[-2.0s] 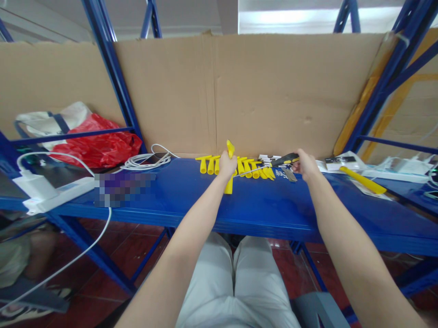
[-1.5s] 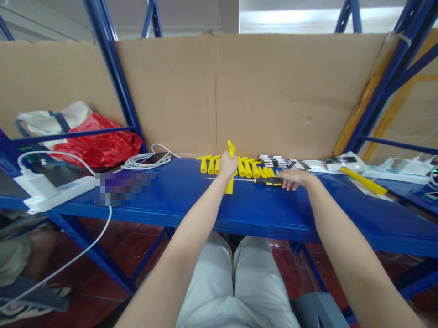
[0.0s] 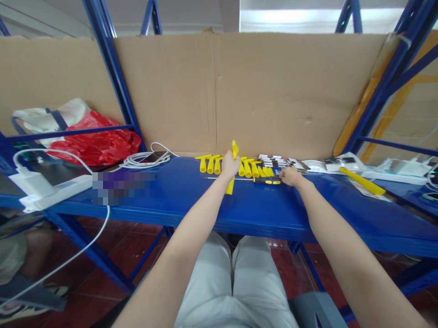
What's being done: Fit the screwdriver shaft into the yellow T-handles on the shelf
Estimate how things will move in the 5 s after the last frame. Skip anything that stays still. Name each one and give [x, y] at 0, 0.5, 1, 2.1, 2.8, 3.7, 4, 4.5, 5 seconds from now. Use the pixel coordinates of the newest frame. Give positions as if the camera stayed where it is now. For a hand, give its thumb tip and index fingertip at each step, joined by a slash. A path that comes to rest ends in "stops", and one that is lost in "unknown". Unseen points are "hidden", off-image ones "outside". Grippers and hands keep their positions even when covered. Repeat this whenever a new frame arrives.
yellow T-handle scraper: [233, 166] [238, 152] [240, 176] [240, 171] [240, 172] [239, 171] [240, 171] [249, 161] [251, 162]
left hand: [237, 157]/[236, 152] [238, 158]/[239, 143] [247, 173]/[258, 168] [247, 169]/[257, 163] [247, 170]/[256, 163] [247, 169]/[256, 164] [247, 169]/[257, 163] [247, 169]/[256, 159] [244, 173]/[259, 159]
right hand: [284, 178]/[278, 179] [283, 181]/[279, 182] [280, 176]/[280, 177] [258, 165]/[259, 168] [256, 164]/[261, 161] [258, 166]/[260, 168] [256, 164]/[260, 163] [257, 162]/[262, 166] [264, 158]/[265, 163]

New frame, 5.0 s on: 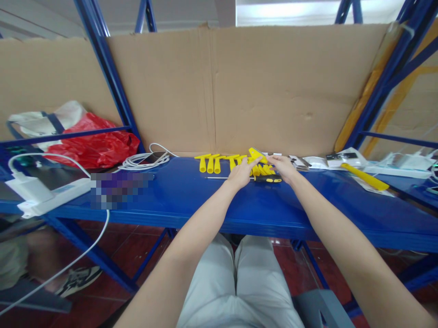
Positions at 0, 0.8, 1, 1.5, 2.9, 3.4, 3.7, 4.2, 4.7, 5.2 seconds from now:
yellow T-handle scraper: [251, 160] [243, 163] [245, 169] [249, 174] [250, 178] [251, 176] [251, 175] [246, 170] [241, 169] [240, 168]
long black and yellow screwdriver: [257, 179] [257, 179] [257, 179] [257, 179] [257, 179] [257, 179] [257, 179] [257, 178] [259, 176] [274, 155]
left hand: [244, 172]/[259, 157] [244, 166]/[250, 142] [252, 170]/[249, 144] [258, 172]/[256, 147] [259, 179]/[262, 158] [261, 177]/[265, 157] [261, 174]/[265, 153] [253, 167]/[249, 150] [249, 164]/[242, 150] [246, 164]/[240, 150]
right hand: [264, 155]/[265, 161] [287, 174]/[285, 175] [286, 174]/[284, 175] [285, 174]/[283, 175] [263, 160]/[266, 157] [263, 156]/[261, 152] [262, 154]/[259, 153] [262, 172]/[266, 166] [272, 182]/[271, 177] [289, 141]/[294, 148]

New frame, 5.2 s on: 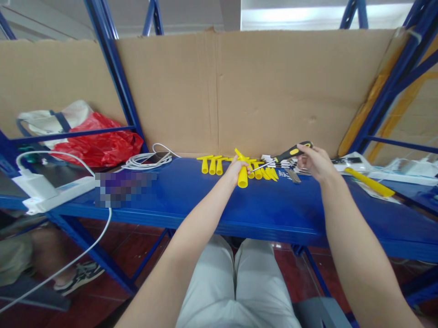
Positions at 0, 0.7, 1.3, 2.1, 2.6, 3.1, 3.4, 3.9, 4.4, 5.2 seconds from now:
long black and yellow screwdriver: [278, 159] [319, 160] [323, 156] [322, 156] [322, 155] [307, 149] [299, 146] [299, 150] stops
left hand: [249, 167]/[243, 152] [253, 173]/[248, 157] [253, 173]/[248, 158] [256, 177]/[252, 160] [257, 176]/[253, 159] [249, 171]/[244, 151] [247, 168]/[238, 148] [242, 170]/[239, 146] stops
right hand: [293, 144]/[298, 151] [350, 143]/[347, 150] [360, 150]/[353, 153] [362, 150]/[352, 153] [358, 148]/[352, 151] [344, 142]/[332, 147] [332, 137]/[328, 149] [337, 138]/[327, 147] [332, 146]/[325, 150] [331, 144]/[332, 154]

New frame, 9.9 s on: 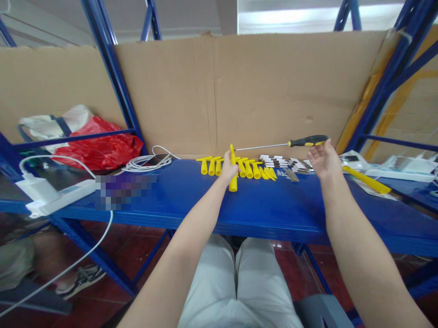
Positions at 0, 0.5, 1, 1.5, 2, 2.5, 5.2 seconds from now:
yellow T-handle scraper: [233, 169] [233, 169] [233, 169] [234, 169] [234, 169] [234, 170] [239, 178]
long black and yellow screwdriver: [290, 143] [290, 146] [289, 143] [291, 146] [291, 147] [290, 146] [277, 178]
left hand: [239, 167]/[232, 146] [240, 167]/[231, 146] [240, 165]/[230, 145] [241, 167]/[232, 146] [240, 168]/[232, 146] [241, 168]/[233, 147] [243, 176]/[241, 163]
right hand: [327, 138]/[323, 142] [326, 139]/[322, 139] [320, 138]/[322, 142] [323, 137]/[323, 141] [321, 140]/[323, 143] [319, 139]/[320, 144] [282, 172]/[292, 170]

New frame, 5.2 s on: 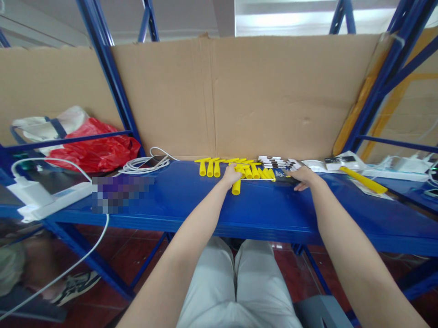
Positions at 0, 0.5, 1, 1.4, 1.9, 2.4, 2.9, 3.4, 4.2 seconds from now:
yellow T-handle scraper: [237, 179] [238, 180] [237, 180] [235, 180] [231, 169] [220, 165] [218, 161] [250, 176] [259, 180]
black and white packaging card: hidden hidden [296, 166] [296, 163] [278, 147] [256, 152] [245, 162] [244, 160] [250, 153]
left hand: [241, 177]/[239, 164] [240, 176]/[238, 164] [240, 177]/[238, 165] [238, 175]/[236, 164] [231, 162]/[227, 157] [220, 159]/[216, 156] [224, 157]/[221, 156] [238, 156]/[240, 155] [234, 150]/[244, 154]
right hand: [281, 173]/[290, 171] [297, 170]/[296, 169] [300, 168]/[301, 162] [299, 162]/[302, 157] [279, 151]/[292, 141] [264, 159]/[264, 154] [254, 165]/[259, 164] [250, 163]/[258, 163] [255, 156]/[265, 159]

